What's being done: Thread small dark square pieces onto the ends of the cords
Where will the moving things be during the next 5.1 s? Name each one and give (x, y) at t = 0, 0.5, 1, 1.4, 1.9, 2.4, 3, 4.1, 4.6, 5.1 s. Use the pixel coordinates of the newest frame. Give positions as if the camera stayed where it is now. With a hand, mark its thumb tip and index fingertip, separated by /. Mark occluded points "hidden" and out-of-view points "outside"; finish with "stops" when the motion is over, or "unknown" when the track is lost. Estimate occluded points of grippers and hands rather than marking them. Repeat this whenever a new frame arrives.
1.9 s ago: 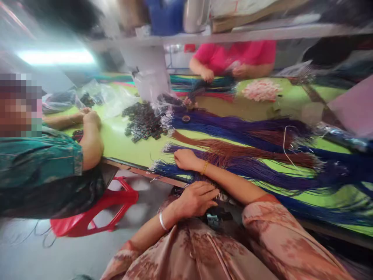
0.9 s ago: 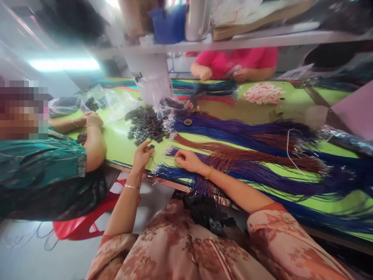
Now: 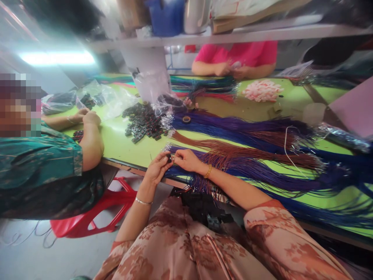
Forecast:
left hand: (169, 158)/(169, 153) (171, 159)/(168, 155) (170, 158)/(168, 156) (168, 159)/(167, 156) (170, 160)/(168, 156) (170, 160)/(167, 158) (171, 164)/(169, 161) (171, 159)/(170, 154) stops

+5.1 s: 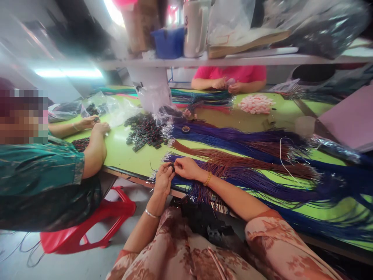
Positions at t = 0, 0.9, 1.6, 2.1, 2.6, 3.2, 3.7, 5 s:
small dark square connector: (172, 166) (173, 166) (171, 167) (173, 169) (173, 169) (172, 169) (173, 169) (185, 183)
left hand: (173, 166)/(170, 164) (174, 166)/(171, 162) (171, 166)/(170, 163) (172, 168)/(171, 165) (173, 168)/(172, 164) (173, 168)/(172, 165) (173, 169)/(172, 166) (186, 182)/(185, 179)
right hand: (176, 168)/(176, 170) (177, 166)/(176, 169) (186, 155)/(184, 156) (196, 166)/(196, 166) (199, 165)/(197, 165) (202, 159)/(197, 160) (196, 150)/(194, 149) (184, 157)/(184, 160)

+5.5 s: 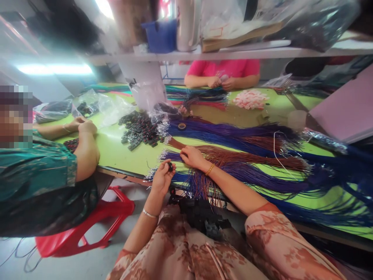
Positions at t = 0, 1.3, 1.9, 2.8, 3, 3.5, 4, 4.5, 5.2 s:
left hand: (169, 163)/(169, 161) (170, 161)/(170, 160) (170, 162)/(170, 161) (166, 160)/(168, 160) (167, 161)/(168, 160) (168, 159)/(169, 155) (177, 163)/(172, 154) stops

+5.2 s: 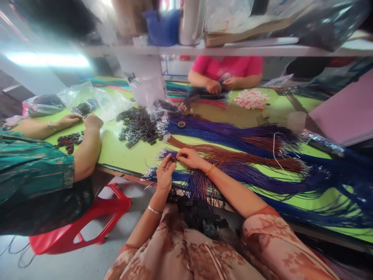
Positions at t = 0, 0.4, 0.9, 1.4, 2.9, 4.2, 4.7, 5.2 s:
black tape roll: (181, 124) (181, 124) (181, 124) (181, 124) (181, 124) (179, 148) (177, 155) (179, 155)
left hand: (176, 163)/(171, 154) (171, 161)/(166, 153) (170, 161)/(167, 154) (168, 160)/(167, 154) (175, 160)/(170, 159) stops
right hand: (178, 158)/(177, 159) (178, 156)/(178, 157) (178, 156)/(178, 156) (181, 152)/(179, 151) (176, 160)/(177, 162) (181, 144)/(180, 148) (176, 153)/(181, 155) (182, 158)/(176, 152)

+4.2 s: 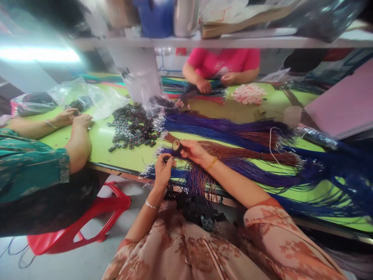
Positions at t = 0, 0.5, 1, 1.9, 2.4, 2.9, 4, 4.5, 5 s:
small dark square connector: (166, 159) (165, 160) (164, 160) (166, 162) (171, 165) (167, 162) (172, 165) (172, 164) (168, 163)
black tape roll: (177, 145) (175, 152) (177, 152) (181, 152) (181, 156) (180, 156) (185, 157) (186, 153) (188, 152)
left hand: (173, 157)/(170, 156) (172, 157)/(169, 156) (172, 158)/(168, 157) (174, 159)/(172, 156) (174, 162)/(175, 162) stops
right hand: (178, 141)/(178, 145) (173, 151)/(178, 152) (179, 155)/(173, 149) (178, 146)/(182, 153) (177, 151)/(183, 157) (177, 151)/(181, 157) (184, 153)/(185, 157) (184, 159)/(182, 157) (184, 161)/(181, 158)

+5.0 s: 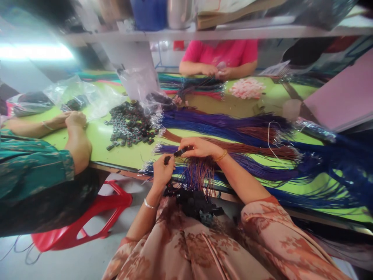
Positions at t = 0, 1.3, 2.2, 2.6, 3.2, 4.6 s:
black tape roll: (186, 149) (178, 149) hidden hidden hidden hidden
left hand: (174, 158)/(174, 157) (174, 154)/(169, 146) (175, 155)/(175, 155) (171, 156)/(175, 155) (177, 159)/(180, 160) (176, 164)/(176, 166)
right hand: (181, 157)/(179, 154) (178, 157)/(182, 155) (175, 147)/(176, 150) (173, 147)/(178, 153) (172, 152)/(172, 150) (177, 166)/(177, 164)

